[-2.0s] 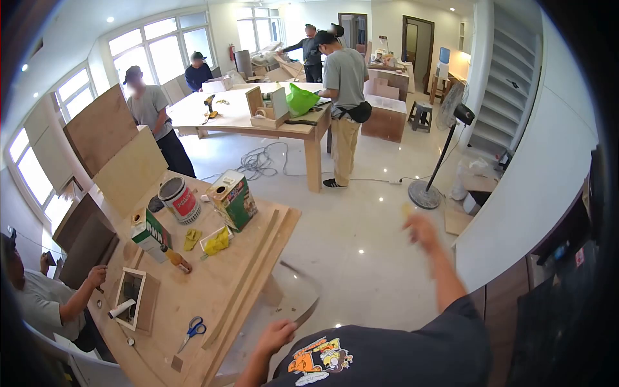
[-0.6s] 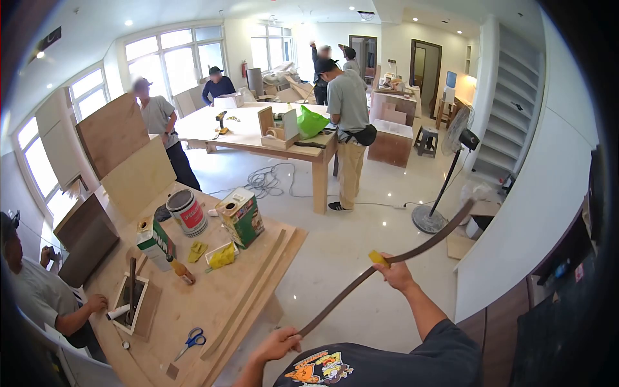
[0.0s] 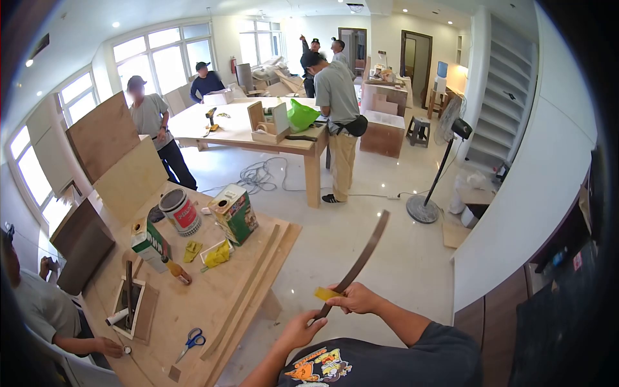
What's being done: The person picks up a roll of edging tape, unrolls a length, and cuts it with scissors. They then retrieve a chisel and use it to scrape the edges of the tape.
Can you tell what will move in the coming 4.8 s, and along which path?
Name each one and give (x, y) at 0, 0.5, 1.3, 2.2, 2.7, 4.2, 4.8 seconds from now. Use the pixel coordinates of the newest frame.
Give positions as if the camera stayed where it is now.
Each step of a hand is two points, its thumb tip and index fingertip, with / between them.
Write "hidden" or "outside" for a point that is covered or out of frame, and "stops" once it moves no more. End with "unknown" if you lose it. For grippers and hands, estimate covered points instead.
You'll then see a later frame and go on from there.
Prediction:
dark brown edging tape strip: (350, 277) (347, 280) (325, 286) (340, 286) (303, 318) (333, 288) (323, 292)
chisel with yellow and black handle: (332, 296) (368, 248) (335, 311) (374, 230) (350, 298) (372, 216) (341, 289)
left hand: (325, 320)/(322, 315) (319, 329)/(320, 337) (317, 316)/(323, 316) (299, 345)/(299, 345) (301, 327)/(308, 318) (290, 356)/(293, 339) (312, 327)/(315, 316)
right hand: (328, 304)/(324, 296) (361, 253)/(363, 242) (331, 300)/(322, 304) (371, 235)/(373, 220) (346, 286)/(336, 286) (377, 218)/(380, 202) (329, 279)/(330, 273)

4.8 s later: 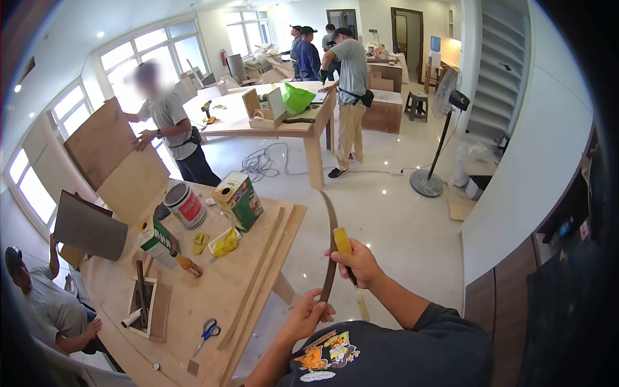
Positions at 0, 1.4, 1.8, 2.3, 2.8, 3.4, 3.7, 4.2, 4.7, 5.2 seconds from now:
dark brown edging tape strip: (331, 268) (302, 276) (307, 278) (305, 255) (300, 282) (301, 275) (303, 250) (308, 276) (317, 277) (314, 268)
chisel with yellow and black handle: (348, 263) (287, 306) (327, 240) (338, 257) (310, 266) (364, 190) (318, 274) (317, 247) (358, 212) (322, 247)
left hand: (322, 305)/(325, 293) (286, 310)/(291, 314) (297, 305)/(300, 308) (301, 288)/(307, 284) (300, 289)/(305, 292) (288, 310)/(290, 317) (298, 287)/(304, 287) (303, 297)/(306, 303) (300, 311)/(301, 316) (315, 295)/(317, 292)
right hand: (335, 254)/(336, 248) (287, 305)/(280, 298) (319, 250)/(320, 236) (332, 243)/(321, 247) (304, 277)/(298, 265) (351, 189)/(353, 192) (309, 263)/(298, 261) (313, 256)/(311, 246) (349, 216)/(352, 209) (308, 254)/(307, 241)

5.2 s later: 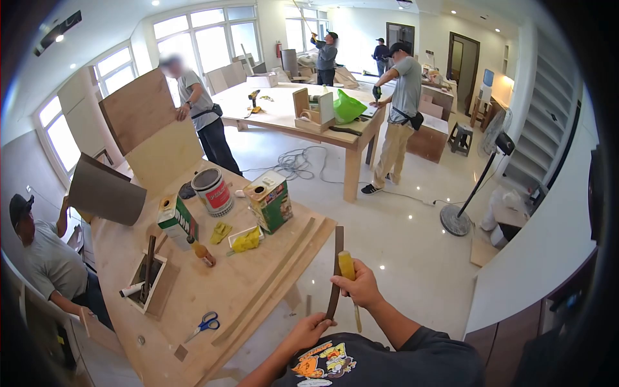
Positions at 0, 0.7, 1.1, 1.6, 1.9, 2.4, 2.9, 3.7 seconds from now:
dark brown edging tape strip: (335, 295) (334, 299) (346, 290) (370, 280) (366, 282) (384, 272) (364, 279) (347, 292)
chisel with yellow and black handle: (349, 277) (352, 290) (346, 311) (331, 309) (333, 302) (373, 274) (346, 292) (378, 256)
left hand: (328, 320)/(331, 317) (319, 300)/(318, 301) (329, 304)/(331, 302) (325, 312)/(328, 313) (323, 312)/(325, 313) (312, 328)/(313, 327) (307, 321)/(301, 310) (321, 327)/(317, 335)
right hand: (334, 281)/(336, 266) (351, 293)/(348, 291) (345, 295)/(337, 307) (326, 310)/(323, 305) (328, 306)/(329, 296) (367, 277)/(371, 267) (341, 296)/(341, 288) (371, 263)/(377, 250)

